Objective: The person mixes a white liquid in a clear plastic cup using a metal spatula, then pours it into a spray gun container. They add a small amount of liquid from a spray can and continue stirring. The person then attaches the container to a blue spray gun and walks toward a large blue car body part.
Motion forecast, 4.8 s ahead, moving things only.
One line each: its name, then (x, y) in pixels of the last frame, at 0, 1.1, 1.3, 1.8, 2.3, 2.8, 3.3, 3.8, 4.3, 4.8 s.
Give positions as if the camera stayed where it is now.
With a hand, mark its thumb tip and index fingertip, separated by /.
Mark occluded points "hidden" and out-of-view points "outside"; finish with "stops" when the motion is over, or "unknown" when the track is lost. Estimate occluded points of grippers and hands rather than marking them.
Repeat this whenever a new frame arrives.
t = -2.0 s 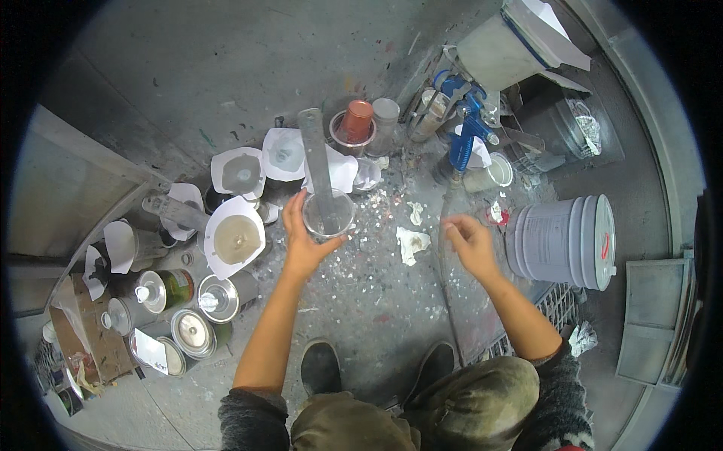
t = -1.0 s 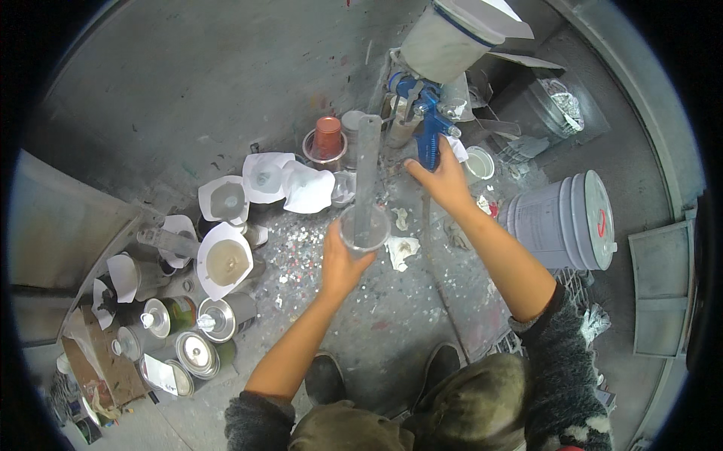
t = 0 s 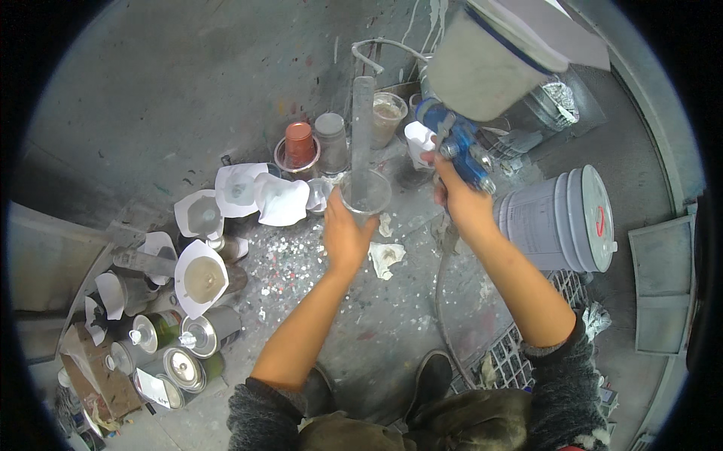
clear plastic mixing cup with metal spatula: (365, 192) (420, 191) stops
blue spray gun with paint cup: (463, 116) hidden hidden hidden hidden (439, 305) (427, 280) (461, 274) (495, 297) hidden
white paper paint strainer: (548, 25) (448, 264) (432, 284) (584, 295) (589, 282) (517, 258) (466, 211) (365, 176) stops
round translucent paint cup lid: (184, 369) (184, 369) (184, 369) (184, 369) (184, 369) (184, 369) (184, 369) (184, 369) (184, 369) (115, 397)
gray air hose: (439, 304) hidden hidden hidden hidden hidden hidden hidden hidden (562, 450)
left hand: (374, 217)/(339, 185) (389, 319)/(391, 294) (433, 389)/(425, 365) (443, 370)/(449, 356) (487, 396)/(430, 392) (433, 344)/(444, 333) (404, 301)/(403, 295) (331, 308)/(313, 276) (201, 379)/(172, 340) (127, 426)/(121, 378)
right hand: (435, 156)/(426, 152) (424, 314)/(427, 290) (424, 320)/(432, 291) (418, 318)/(429, 292) (424, 316)/(436, 289) (423, 314)/(432, 290) (423, 313)/(434, 289) (438, 312)/(444, 299) (484, 322)/(472, 332) (672, 375)/(648, 364)

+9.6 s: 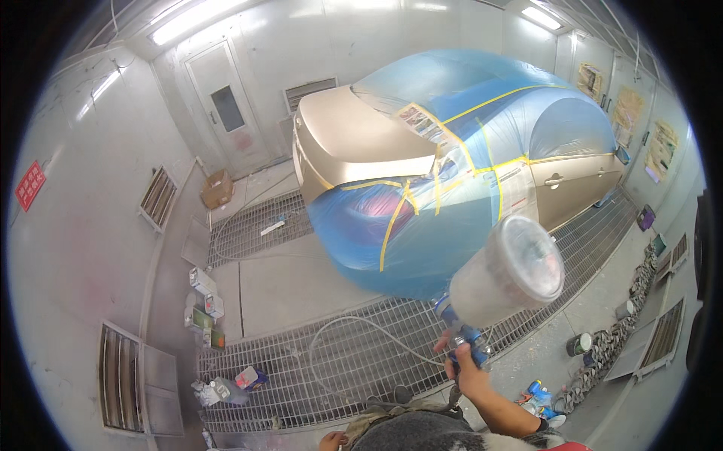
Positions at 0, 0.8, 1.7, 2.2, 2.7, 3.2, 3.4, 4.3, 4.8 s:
blue spray gun with paint cup: (474, 304) (510, 268) (407, 378) (452, 374) (547, 334) (581, 271) (591, 259) (597, 277) (597, 324)
round translucent paint cup lid: (531, 259) (558, 198) (487, 330) (453, 371) (576, 288) (604, 240) (615, 233) (635, 249) (626, 326)
yellow tack cloth: hidden hidden (467, 449) outside (488, 424) (579, 300) (588, 292) (564, 324) (549, 343)
gray air hose: (345, 319) (324, 357) (414, 421) (412, 421) (447, 378) (514, 318) (526, 307) (503, 313) (487, 315)
left hand: (342, 434)/(343, 431) (384, 445)/(386, 447) (478, 445)/outside outside outside (607, 330)/(605, 326) (602, 320)/(607, 299) (557, 329)/(552, 320) (536, 337)/(533, 334)
right hand: (462, 343)/(446, 335) (485, 281)/(467, 270) (422, 388)/(417, 374) (463, 390)/(453, 376) (549, 354)/(529, 360) (570, 318)/(556, 315) (580, 308)/(563, 300) (575, 310)/(571, 289) (589, 326)/(583, 320)

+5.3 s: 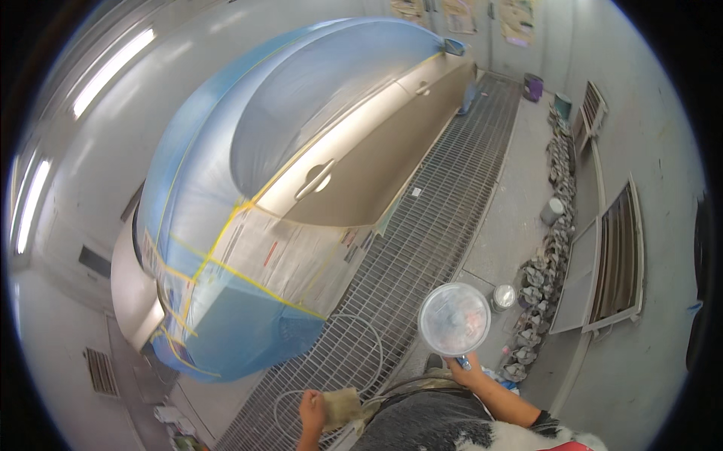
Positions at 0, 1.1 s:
blue spray gun with paint cup: (454, 336) (489, 250)
round translucent paint cup lid: (454, 319) (494, 261)
yellow tack cloth: (340, 407) (379, 320)
gray air hose: (367, 327) (380, 246)
left hand: (318, 396)/(318, 397) (372, 299)/(368, 303)
right hand: (443, 358)/(442, 347) (485, 266)/(484, 248)

